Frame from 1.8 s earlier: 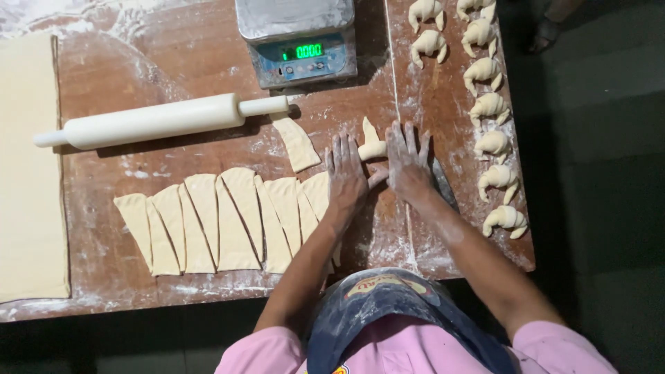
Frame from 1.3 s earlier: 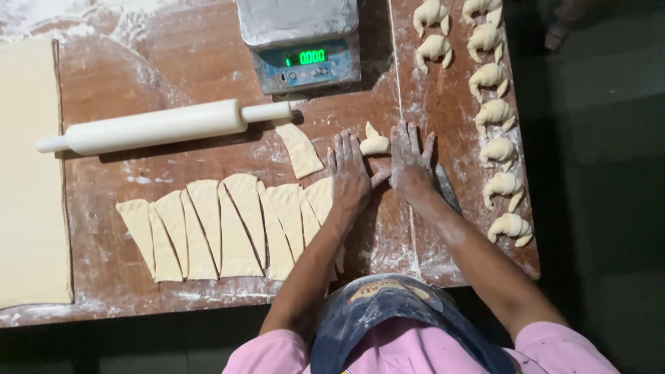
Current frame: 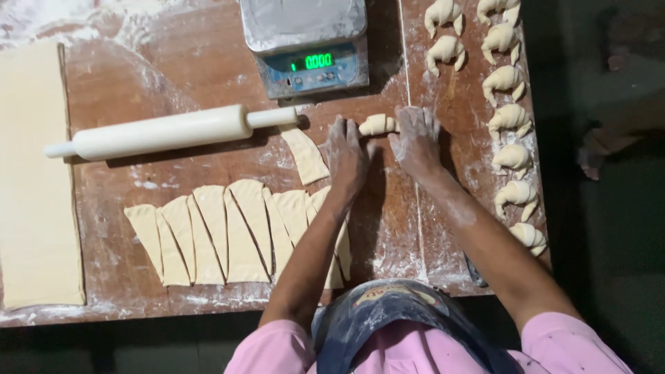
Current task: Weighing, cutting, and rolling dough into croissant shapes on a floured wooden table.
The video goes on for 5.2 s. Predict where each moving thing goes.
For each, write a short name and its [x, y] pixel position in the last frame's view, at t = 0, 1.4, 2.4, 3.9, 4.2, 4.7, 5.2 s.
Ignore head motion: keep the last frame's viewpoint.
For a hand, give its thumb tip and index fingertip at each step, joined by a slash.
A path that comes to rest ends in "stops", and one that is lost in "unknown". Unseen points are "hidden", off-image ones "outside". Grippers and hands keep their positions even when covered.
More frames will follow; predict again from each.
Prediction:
rolled dough croissant: [377, 125] [447, 69] [430, 91] stops
dough scrap strip: [306, 155] [306, 155] [306, 155] [306, 155] [301, 131] [336, 169] [337, 131]
left hand: [375, 145]/[351, 120] [437, 95]/[432, 90] [321, 179]/[325, 169] [312, 164]/[309, 144] [314, 156]/[314, 151] [324, 181]/[322, 170] [284, 192]/[286, 181]
right hand: [389, 138]/[399, 108] [452, 91]/[464, 66] [375, 235]/[377, 217] [370, 214]/[375, 211] [372, 215]/[376, 211] [336, 179]/[333, 165] [327, 148]/[329, 142]

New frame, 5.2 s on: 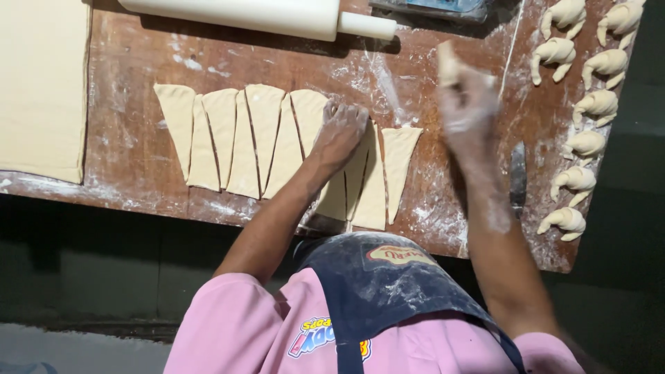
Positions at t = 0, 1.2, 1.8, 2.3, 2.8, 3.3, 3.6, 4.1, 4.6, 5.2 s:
dough triangle for a croissant: [356, 161] [476, 64] outside outside outside outside outside outside outside outside
dough scrap strip: [453, 69] [471, 86] [471, 86] [458, 95] [453, 105] [462, 95] [479, 73] stops
black-handled knife: [517, 182] [517, 182] [517, 182] [539, 206] [478, 168] [430, 130] [435, 135] [456, 173] stops
small dough piece: hidden hidden hidden hidden hidden hidden [404, 108] [480, 24] outside outside
left hand: [358, 124]/[362, 113] [463, 46]/[481, 15] outside [420, 108]/[424, 74] [414, 118]/[411, 89] [415, 91]/[415, 99] [410, 117]/[406, 87] [477, 21]/[480, 9] outside outside
right hand: [446, 82]/[448, 77] [452, 121]/[443, 119] outside [518, 226]/[555, 218] [467, 194]/[472, 197] [432, 151]/[439, 147] [452, 172]/[456, 161] [489, 28]/[484, 26] outside outside

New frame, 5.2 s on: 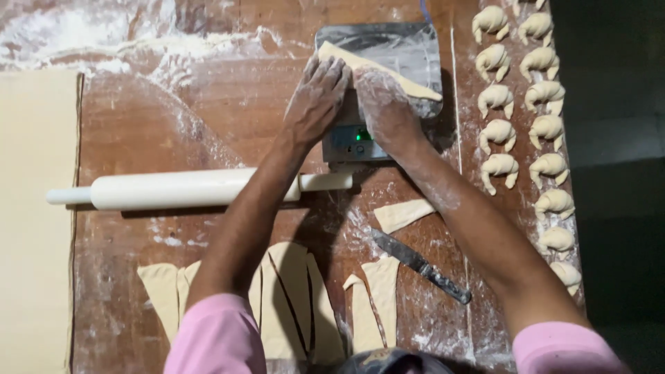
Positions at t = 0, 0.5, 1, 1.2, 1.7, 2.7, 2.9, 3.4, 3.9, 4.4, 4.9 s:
dough triangle for a croissant: [369, 69] [363, 89] [364, 83] [351, 91] [375, 147] [426, 273] [432, 274] [440, 282] [427, 284] [420, 284] [420, 281]
black-handled knife: [420, 266] [420, 266] [404, 261] [396, 266] [412, 284] [438, 329] [432, 331] [428, 327] [476, 329] [493, 323] [493, 323]
small dough piece: [368, 81] [365, 87] [367, 81] [353, 89] hidden hidden hidden hidden hidden hidden hidden
left hand: [341, 91]/[347, 66] [328, 91]/[333, 60] [333, 66]/[317, 62] [313, 74]/[299, 70] unknown
right hand: [368, 95]/[360, 74] [404, 111]/[390, 91] [425, 286]/[431, 263] [426, 301]/[430, 273] [436, 336]/[452, 317] [444, 370]/[448, 360] [441, 366]/[447, 362] [429, 358]/[434, 356] [464, 351]/[483, 336] [446, 321]/[452, 309] [427, 321]/[428, 315]

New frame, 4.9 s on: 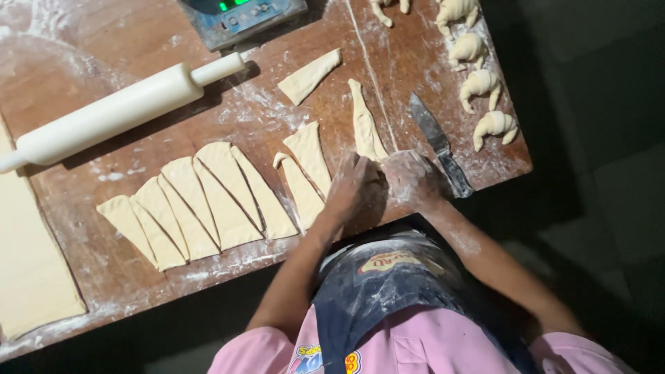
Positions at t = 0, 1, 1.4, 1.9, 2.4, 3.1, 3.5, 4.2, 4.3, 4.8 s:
dough triangle for a croissant: [365, 130] [366, 126] [364, 115] [370, 135] [367, 121] [367, 109] [367, 104] [367, 97] [368, 91] [389, 76]
left hand: [374, 186]/[370, 165] [352, 160]/[353, 141] [366, 159]/[354, 132] [386, 169]/[352, 141] [388, 171]/[350, 134] [381, 137]/[341, 103] [384, 139]/[341, 107] [379, 120]/[334, 83] [367, 114]/[338, 86] [377, 86]/[372, 76]
right hand: [386, 170]/[384, 163] [389, 138]/[387, 123] [383, 150]/[380, 123] [386, 170]/[389, 133] [380, 164]/[390, 126] [371, 131]/[386, 94] [382, 139]/[385, 102] [386, 107]/[386, 72] [377, 112]/[381, 74] [396, 80]/[391, 63]

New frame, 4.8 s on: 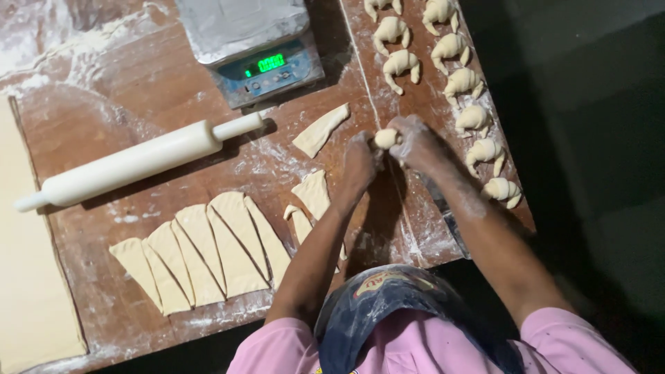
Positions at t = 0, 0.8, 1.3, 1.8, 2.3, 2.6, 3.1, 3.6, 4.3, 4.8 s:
dough triangle for a croissant: [388, 138] [420, 88] [395, 128] stops
flat dough triangle: [314, 193] [314, 193] [314, 193] [314, 193] [314, 193] [314, 193] [333, 215] [335, 207] [262, 148] [228, 40]
left hand: [377, 149]/[373, 140] [414, 119]/[412, 110] [290, 193]/[292, 180] [285, 244]/[283, 235] [262, 277]/[256, 266] [292, 259]/[282, 246] [315, 173]/[316, 171] [338, 217]/[335, 208] [191, 109]/[193, 119] [181, 50]/[165, 49]
right hand: [395, 146]/[390, 131] [428, 115]/[435, 86] [406, 199]/[409, 176] [366, 240]/[365, 225] [365, 236]/[368, 224] [371, 230]/[373, 219] [378, 232]/[380, 225] [344, 236]/[336, 227] [354, 171]/[352, 177] [322, 48]/[326, 50]

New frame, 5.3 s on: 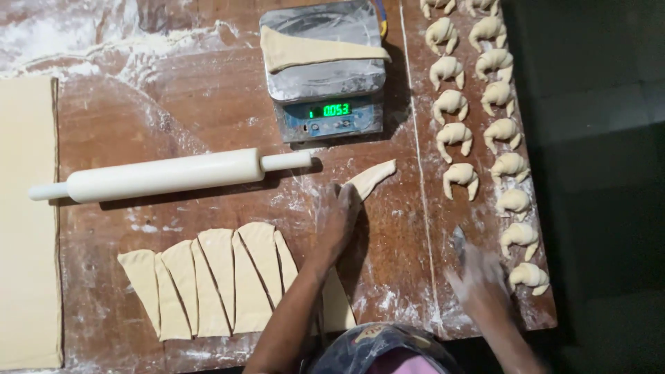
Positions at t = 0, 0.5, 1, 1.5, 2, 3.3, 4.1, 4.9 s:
flat dough triangle: [310, 50] [310, 50] [310, 50] [310, 50] [314, 32] [319, 48] [308, 42] [331, 133]
black-handled knife: [462, 252] [398, 228] [362, 197] [371, 215] [371, 215] [371, 215] [410, 189] [392, 222]
small dough piece: hidden hidden [349, 214] [338, 96] [313, 33] [322, 47] [308, 41] hidden
left hand: [358, 202]/[350, 186] [346, 206]/[333, 188] [354, 215]/[341, 204] [333, 104]/[331, 90] [297, 54]/[298, 45] [278, 57]/[264, 39] [276, 32]/[254, 31] [334, 103]/[325, 89]
right hand: [447, 270]/[466, 244] [410, 257]/[413, 247] [380, 222]/[380, 209] [351, 95]/[351, 94] [349, 63]/[330, 44] [385, 138]/[378, 125] [403, 209]/[411, 194] [404, 250]/[407, 240]

